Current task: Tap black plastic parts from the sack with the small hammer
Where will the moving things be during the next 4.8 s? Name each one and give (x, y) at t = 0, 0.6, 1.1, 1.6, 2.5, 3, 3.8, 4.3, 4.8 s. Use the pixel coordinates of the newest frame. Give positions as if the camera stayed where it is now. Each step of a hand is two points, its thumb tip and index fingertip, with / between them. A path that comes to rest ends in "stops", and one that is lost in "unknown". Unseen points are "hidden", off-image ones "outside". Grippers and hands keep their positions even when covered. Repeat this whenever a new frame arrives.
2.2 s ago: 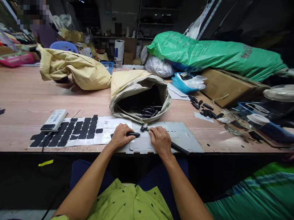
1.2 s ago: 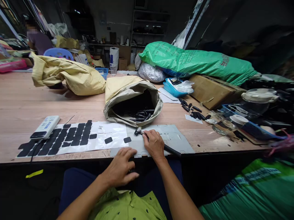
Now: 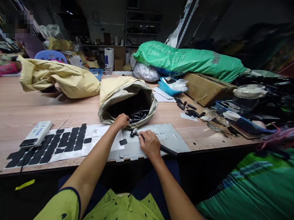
small hammer with black handle: (151, 142) (151, 142) (147, 150) (142, 155) (152, 145) stops
black plastic part: hidden (125, 138) (124, 140) (121, 140) (125, 144) (135, 181) hidden hidden hidden
left hand: (129, 122)/(129, 121) (123, 138)/(124, 136) (125, 142)/(124, 140) (124, 143)/(123, 140) (124, 147)/(123, 144) (132, 184)/(135, 179) (138, 181)/(140, 179) (115, 117)/(116, 114) (123, 131)/(122, 130)
right hand: (141, 136)/(139, 134) (141, 136)/(141, 134) (139, 140)/(137, 138) (131, 143)/(128, 142) (142, 137)/(141, 136) stops

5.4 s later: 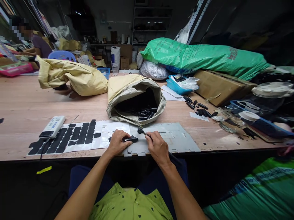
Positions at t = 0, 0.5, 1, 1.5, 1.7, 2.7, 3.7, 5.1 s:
small hammer with black handle: (157, 146) (152, 151) (154, 154) (159, 141) (157, 140) (157, 140) (156, 140) (154, 148)
black plastic part: hidden hidden hidden hidden hidden hidden (143, 112) (130, 136)
left hand: (131, 142)/(130, 139) (130, 141)/(131, 138) (131, 141)/(131, 138) (131, 141)/(131, 138) (132, 141)/(130, 139) (135, 183)/(135, 177) (144, 114)/(142, 113) (130, 139)/(132, 136)
right hand: (148, 135)/(145, 134) (141, 142)/(138, 139) (143, 143)/(140, 140) (147, 133)/(146, 132) (146, 133)/(145, 132) (146, 133)/(145, 132) (146, 133)/(145, 132) (144, 137)/(141, 136)

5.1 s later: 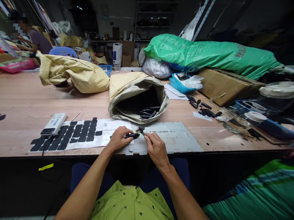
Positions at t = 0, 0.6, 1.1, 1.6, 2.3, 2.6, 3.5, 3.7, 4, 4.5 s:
small hammer with black handle: (156, 147) (153, 151) (156, 147) (160, 142) (159, 142) (159, 141) (159, 141) (159, 141) (159, 141) (156, 147)
black plastic part: (132, 135) (129, 135) (131, 135) (132, 137) (137, 174) hidden hidden hidden hidden hidden
black plastic part: hidden hidden hidden hidden hidden hidden (144, 112) (133, 119) (132, 136) (132, 136)
left hand: (131, 138)/(133, 134) (131, 137)/(133, 135) (131, 138)/(133, 136) (133, 137)/(134, 138) (136, 178)/(138, 176) (131, 179)/(132, 178) (143, 114)/(142, 113) (136, 122)/(135, 120) (132, 139)/(132, 136) (132, 139)/(131, 135)
right hand: (146, 136)/(143, 135) (143, 138)/(140, 136) (146, 135)/(143, 133) (149, 133)/(148, 131) (149, 133)/(148, 131) (149, 133)/(148, 131) (148, 133)/(148, 131) (148, 133)/(148, 131) (149, 134)/(148, 131) (147, 136)/(144, 132)

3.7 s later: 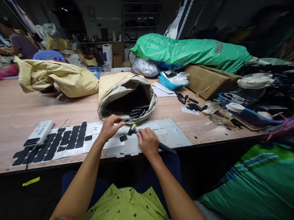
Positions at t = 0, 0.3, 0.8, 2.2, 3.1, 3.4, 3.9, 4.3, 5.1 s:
small hammer with black handle: (150, 140) (150, 140) (146, 147) (151, 142) (150, 138) stops
black plastic part: (123, 120) (123, 138) (124, 137) (124, 140) (130, 152) (138, 175) hidden hidden hidden
left hand: (125, 123)/(125, 121) (123, 141)/(123, 137) (123, 140)/(123, 137) (123, 142)/(123, 139) (130, 154)/(129, 152) (137, 177)/(138, 175) (135, 179)/(136, 178) (145, 182)/(148, 181) (135, 113)/(134, 111)

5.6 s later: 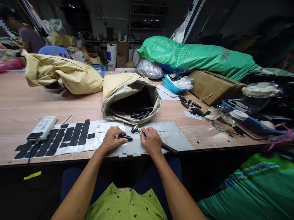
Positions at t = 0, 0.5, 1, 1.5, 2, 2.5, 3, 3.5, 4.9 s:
small hammer with black handle: (152, 139) (150, 145) (144, 152) (150, 149) (152, 141) stops
black plastic part: (125, 137) (125, 137) (124, 137) (125, 137) (125, 138) (134, 157) hidden hidden hidden
left hand: (126, 139)/(126, 135) (127, 139)/(127, 136) (127, 138)/(128, 136) (127, 139)/(127, 136) (125, 139)/(126, 138) (134, 159)/(135, 156) (134, 175)/(136, 173) unknown
right hand: (142, 133)/(141, 130) (141, 134)/(139, 133) (135, 141)/(132, 138) (141, 139)/(138, 135) (141, 133)/(141, 131) stops

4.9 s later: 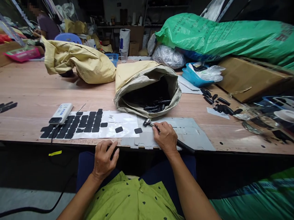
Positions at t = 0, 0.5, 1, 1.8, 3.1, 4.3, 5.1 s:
small hammer with black handle: (166, 136) (166, 135) (166, 135) (166, 136) (166, 135) (166, 135) (159, 147)
black plastic part: hidden hidden hidden hidden (149, 107) (138, 130) (136, 130)
left hand: (115, 148)/(118, 142) (114, 146)/(117, 138) (117, 145)/(120, 140) (117, 140)/(117, 136) (147, 109)/(148, 107) (139, 132)/(139, 129) (139, 132)/(139, 129)
right hand: (155, 127)/(154, 124) (155, 127)/(154, 124) (155, 127)/(154, 124) (155, 127)/(154, 124) (155, 127)/(154, 124) (156, 126)/(155, 125) (150, 135)/(146, 133)

